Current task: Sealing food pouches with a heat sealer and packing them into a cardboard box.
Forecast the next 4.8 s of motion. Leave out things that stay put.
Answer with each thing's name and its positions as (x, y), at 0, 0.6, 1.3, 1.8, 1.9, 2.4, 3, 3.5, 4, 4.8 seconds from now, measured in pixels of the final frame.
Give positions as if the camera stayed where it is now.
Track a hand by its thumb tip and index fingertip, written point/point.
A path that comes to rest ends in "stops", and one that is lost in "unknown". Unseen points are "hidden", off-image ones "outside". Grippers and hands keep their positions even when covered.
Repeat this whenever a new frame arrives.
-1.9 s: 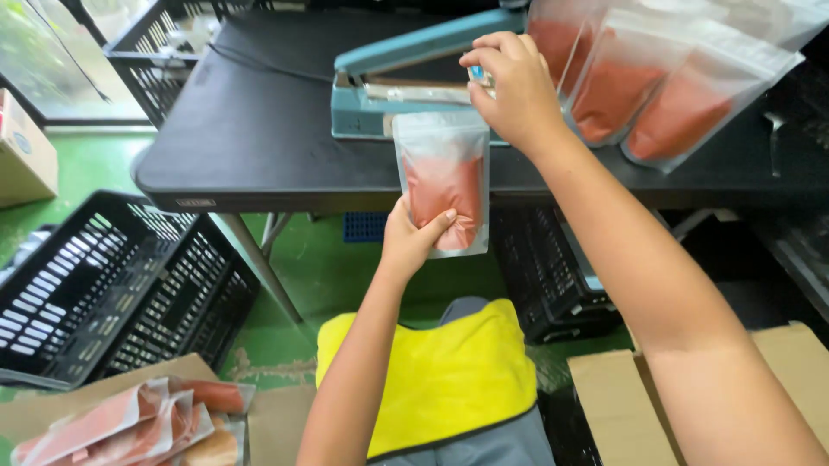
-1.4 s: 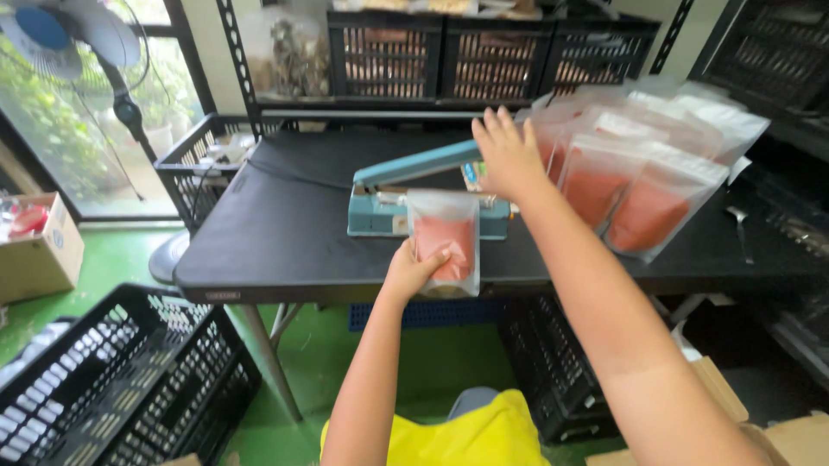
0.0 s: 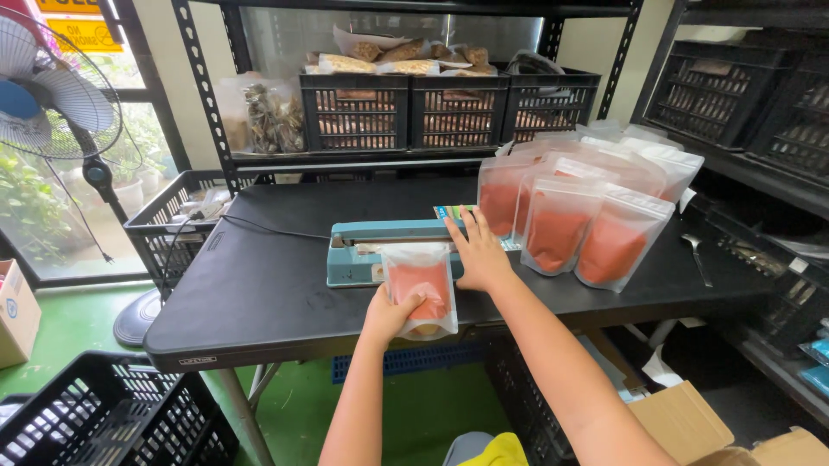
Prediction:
clear pouch of red powder: (420, 291) (419, 287) (418, 284) (416, 285) (416, 285) (418, 287) (430, 279) (533, 249) (593, 236) (561, 212)
left hand: (431, 295)/(404, 282) (428, 292)/(403, 279) (430, 294)/(401, 281) (428, 294)/(401, 282) (429, 294)/(401, 282) (431, 294)/(402, 284) (438, 300)/(410, 280) (526, 283)/(499, 253) (592, 299)/(582, 271) (549, 295)/(542, 267)
right hand: (461, 283)/(448, 218) (458, 280)/(447, 216) (440, 260)/(451, 220) (438, 259)/(451, 221) (438, 258)/(451, 221) (440, 258)/(451, 219) (465, 226)/(445, 181) (541, 215)/(538, 213) (607, 206)/(597, 206) (552, 232)/(548, 208)

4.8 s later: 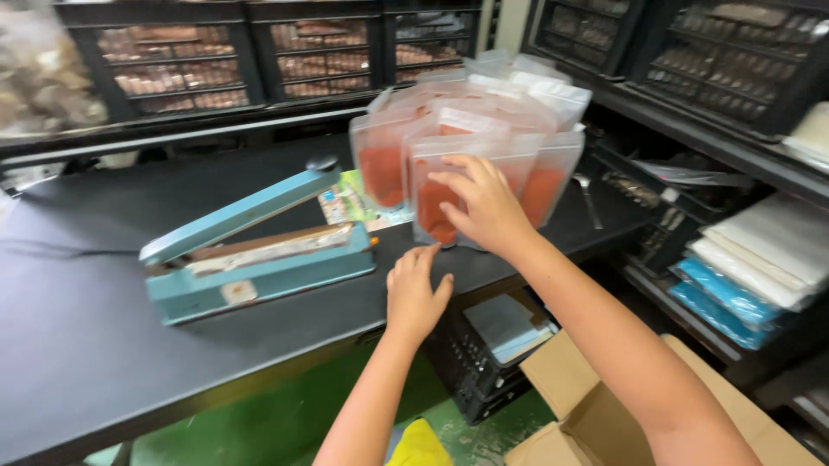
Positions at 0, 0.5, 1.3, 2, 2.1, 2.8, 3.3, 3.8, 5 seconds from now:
clear pouch of red powder: (444, 194) (435, 223) hidden hidden hidden hidden hidden hidden hidden
left hand: (449, 280)/(439, 246) (223, 378)/(204, 349) outside outside outside outside outside outside outside
right hand: (443, 208)/(434, 180) (226, 361)/(201, 334) outside outside outside outside outside outside outside

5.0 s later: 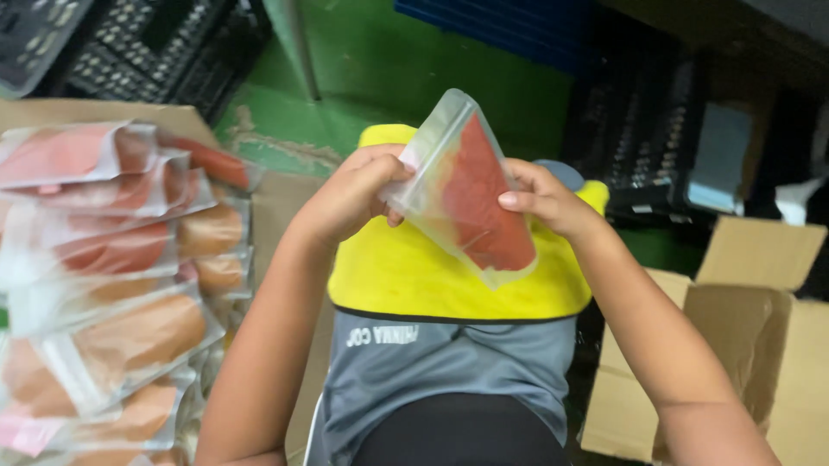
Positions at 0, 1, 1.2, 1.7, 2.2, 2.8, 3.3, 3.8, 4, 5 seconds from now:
clear pouch of red powder: (469, 188) (575, 219) (568, 225) (560, 234) (544, 240) (553, 246) (557, 261) (543, 261) stops
yellow cloth with black trim: (447, 259) (417, 237) (439, 241) (439, 242) (445, 238) (448, 239) (440, 236) (443, 235) (436, 235) (444, 234)
left hand: (408, 167)/(419, 177) (572, 277)/(559, 273) (583, 286)/(563, 280) (562, 294)/(561, 295) (571, 312)/(565, 296) (593, 294)/(582, 284) (592, 250)/(568, 257) (586, 249)/(559, 255) (581, 247)/(560, 254) (578, 241)/(563, 246)
right hand: (496, 199)/(477, 177) (581, 259)/(573, 252) (639, 269)/(625, 249) (577, 280)/(588, 250) (568, 278)/(579, 251) (573, 272)/(584, 249) (565, 270)/(577, 251) (574, 252)/(583, 239) (574, 256)/(575, 245) (616, 256)/(609, 252)

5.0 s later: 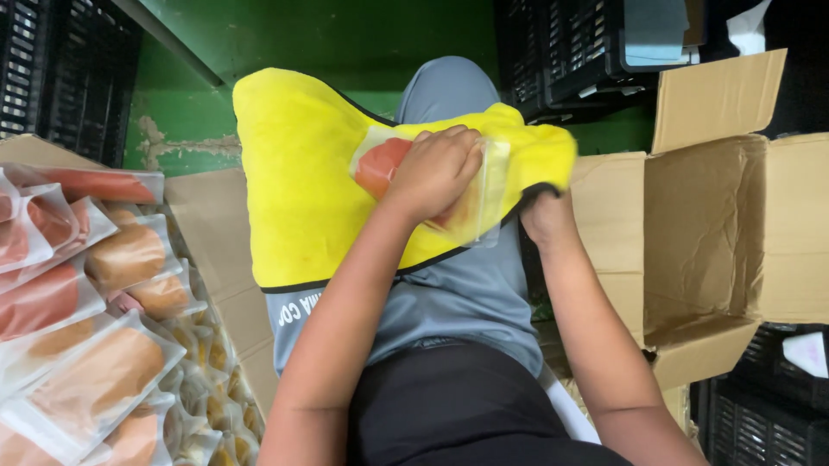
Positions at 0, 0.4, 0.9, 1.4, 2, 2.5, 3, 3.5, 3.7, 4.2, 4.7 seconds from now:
clear pouch of red powder: (431, 184) (428, 184) (431, 182) (421, 140) (357, 74) (443, 159) (443, 161) (434, 164) (436, 166) (440, 185) (439, 192)
yellow cloth with black trim: (369, 184) (369, 183) (370, 183) (423, 198) (425, 189) (388, 200) (384, 198) stops
left hand: (484, 147)/(478, 158) (486, 152)/(477, 163) (487, 185)/(483, 167) (383, 138)/(374, 147) (341, 101)/(347, 124) (495, 219)/(487, 211) (495, 224)/(480, 225) (499, 232)/(492, 221) (508, 229)/(497, 221) (495, 139)/(490, 136) (491, 152)/(483, 169)
right hand: (543, 152)/(538, 149) (526, 138)/(521, 136) (562, 146)/(557, 143) (566, 147)/(562, 143) (571, 149)/(568, 145) (542, 157)/(541, 152) (530, 156)/(531, 151) (524, 148)/(526, 142) (523, 149)/(525, 143) (516, 139)/(519, 133) (513, 136)/(517, 128)

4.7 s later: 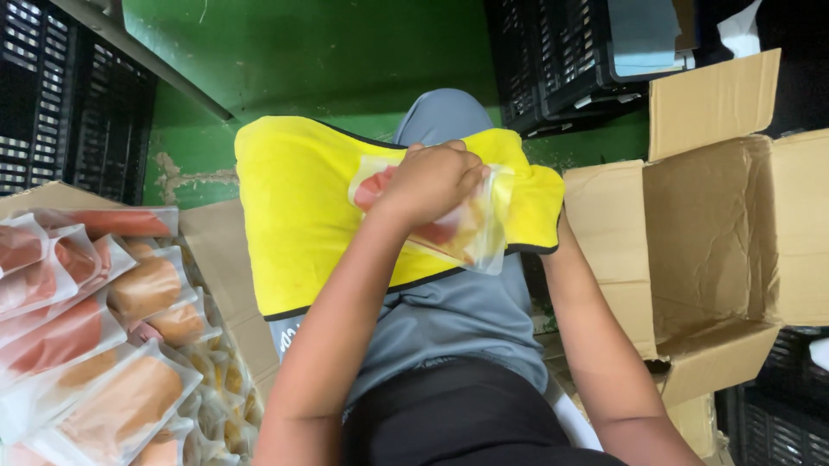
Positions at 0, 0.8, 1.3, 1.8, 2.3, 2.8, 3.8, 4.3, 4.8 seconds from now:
clear pouch of red powder: (434, 211) (420, 208) (426, 210) (429, 211) (417, 210) (413, 186) (424, 153) (381, 117) (425, 175)
left hand: (482, 170)/(476, 186) (469, 175)/(461, 185) (469, 168)/(458, 185) (469, 167)/(462, 183) (472, 170)/(464, 184) (435, 137)/(435, 149) (377, 125)/(396, 141) (370, 122)/(359, 124) (485, 212)/(473, 210)
right hand: (506, 151)/(509, 143) (490, 163)/(496, 153) (487, 156)/(493, 145) (469, 172)/(476, 158) (466, 175)/(473, 161) (486, 190)/(492, 173) (480, 190)/(486, 172) stops

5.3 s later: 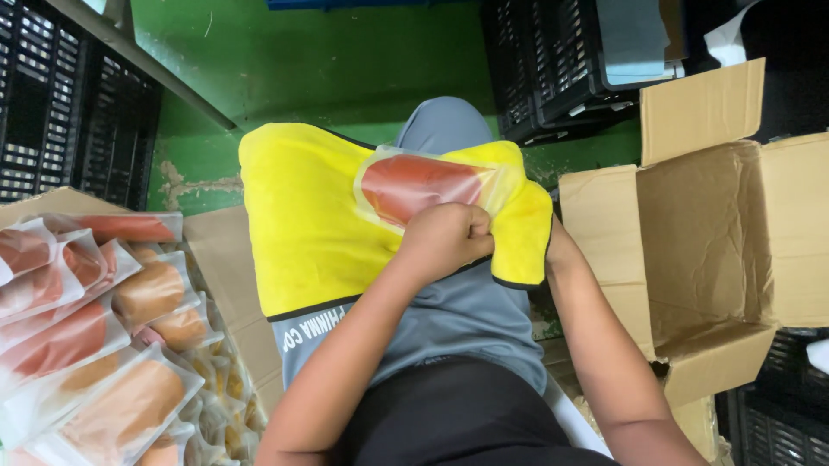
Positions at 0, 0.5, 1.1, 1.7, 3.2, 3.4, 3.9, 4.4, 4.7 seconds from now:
clear pouch of red powder: (431, 190) (431, 193) (432, 209) (420, 211) (424, 171) (449, 179) (444, 198) outside outside
yellow cloth with black trim: (382, 224) (382, 223) (381, 222) (377, 221) (408, 220) (396, 225) stops
left hand: (493, 242)/(473, 247) (492, 246)/(490, 243) (484, 186)/(486, 169) (476, 182)/(475, 181) (402, 148)/(407, 147) (421, 162)/(428, 157) (436, 204)/(423, 148) (471, 65)/outside outside
right hand: (485, 207)/(491, 186) (482, 211)/(487, 189) (486, 213)/(491, 191) (477, 217)/(482, 193) (567, 215)/(567, 189) (542, 184)/(543, 145) (475, 175)/(463, 172) outside unknown

